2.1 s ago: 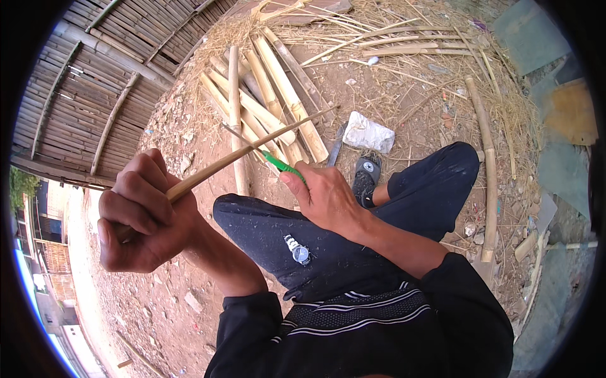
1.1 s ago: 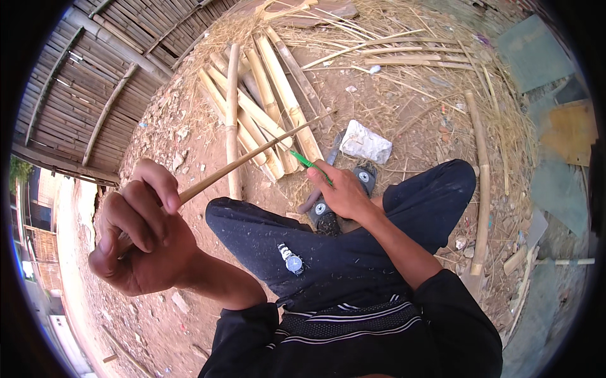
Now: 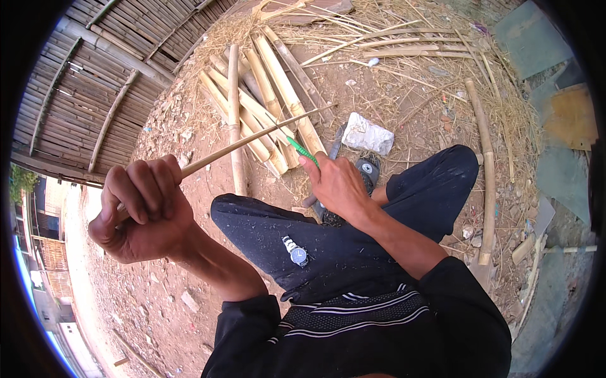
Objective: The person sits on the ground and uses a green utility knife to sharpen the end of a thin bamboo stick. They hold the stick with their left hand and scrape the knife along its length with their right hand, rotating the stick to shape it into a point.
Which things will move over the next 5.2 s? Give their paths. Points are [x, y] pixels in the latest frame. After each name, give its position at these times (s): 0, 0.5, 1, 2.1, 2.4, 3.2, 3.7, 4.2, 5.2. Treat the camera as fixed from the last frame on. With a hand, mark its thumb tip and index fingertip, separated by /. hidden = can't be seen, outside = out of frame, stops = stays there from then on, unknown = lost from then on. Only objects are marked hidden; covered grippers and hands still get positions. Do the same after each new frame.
thin bamboo stick: [242, 143] [244, 132] [240, 133] [234, 132] [226, 129] [264, 146] [265, 133] [273, 119] [245, 132]
green utility knife: [295, 146] [302, 127] [303, 130] [318, 136] [336, 139] [302, 157] [328, 132] [325, 119] [320, 126]
left hand: [104, 211]/[134, 220] [97, 205]/[136, 215] [100, 205]/[133, 213] [79, 183]/[115, 202] [67, 172]/[112, 194] [109, 249]/[160, 255] [91, 210]/[130, 228] [113, 187]/[145, 212] [52, 183]/[89, 215]
right hand: [306, 162]/[320, 169] [316, 142]/[323, 153] [312, 141]/[326, 146] [332, 150]/[337, 168] [346, 156]/[342, 160] [310, 177]/[319, 178] [332, 141]/[341, 142] [330, 120]/[341, 127] [326, 140]/[337, 143]

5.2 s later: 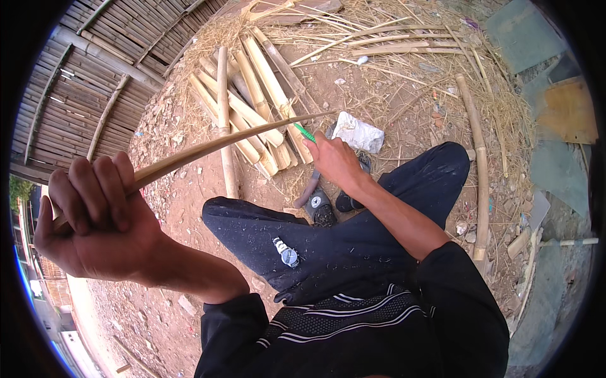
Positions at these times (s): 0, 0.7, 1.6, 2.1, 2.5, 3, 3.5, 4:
thin bamboo stick: [220, 143] [218, 146] [211, 100] [209, 96] [193, 98] [183, 77] [178, 85] [181, 83]
green utility knife: [302, 129] [300, 135] [356, 131] [370, 168] stops
machete with wooden handle: [314, 177] [314, 177] [314, 177] [324, 149] [314, 138] [309, 114] [278, 126] [263, 115]
right hand: [309, 143]/[321, 145] [312, 151]/[322, 150] [350, 138]/[355, 150] [312, 181]/[322, 183] [317, 168]/[319, 171] [351, 187]/[350, 178] [332, 184]/[332, 185] [327, 184]/[335, 193]

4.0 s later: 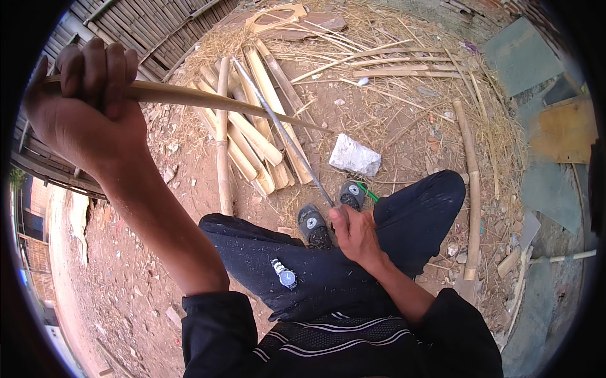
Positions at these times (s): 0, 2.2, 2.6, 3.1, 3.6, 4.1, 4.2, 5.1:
thin bamboo stick: [206, 100] hidden [210, 111] [215, 113] [227, 132] [234, 132] [228, 138] [234, 125]
machete with wooden handle: [294, 147] [326, 137] [354, 127] [338, 135] [299, 146] [315, 145] [298, 151] [370, 148]
right hand: [334, 210]/[338, 218] [333, 175]/[332, 193] [350, 205]/[333, 176] [343, 223]/[323, 176] [316, 202]/[326, 200] [330, 199]/[332, 197] [323, 209]/[321, 204] [363, 164]/[360, 164]

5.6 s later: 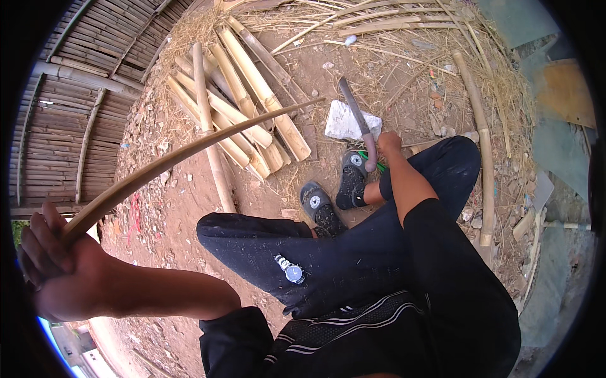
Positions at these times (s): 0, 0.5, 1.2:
thin bamboo stick: [189, 149] [191, 151] [174, 189]
green utility knife: [378, 165] [386, 133] [398, 62]
right hand: [383, 136]/[388, 137] [384, 164]/[387, 159] [392, 98]/[385, 80]

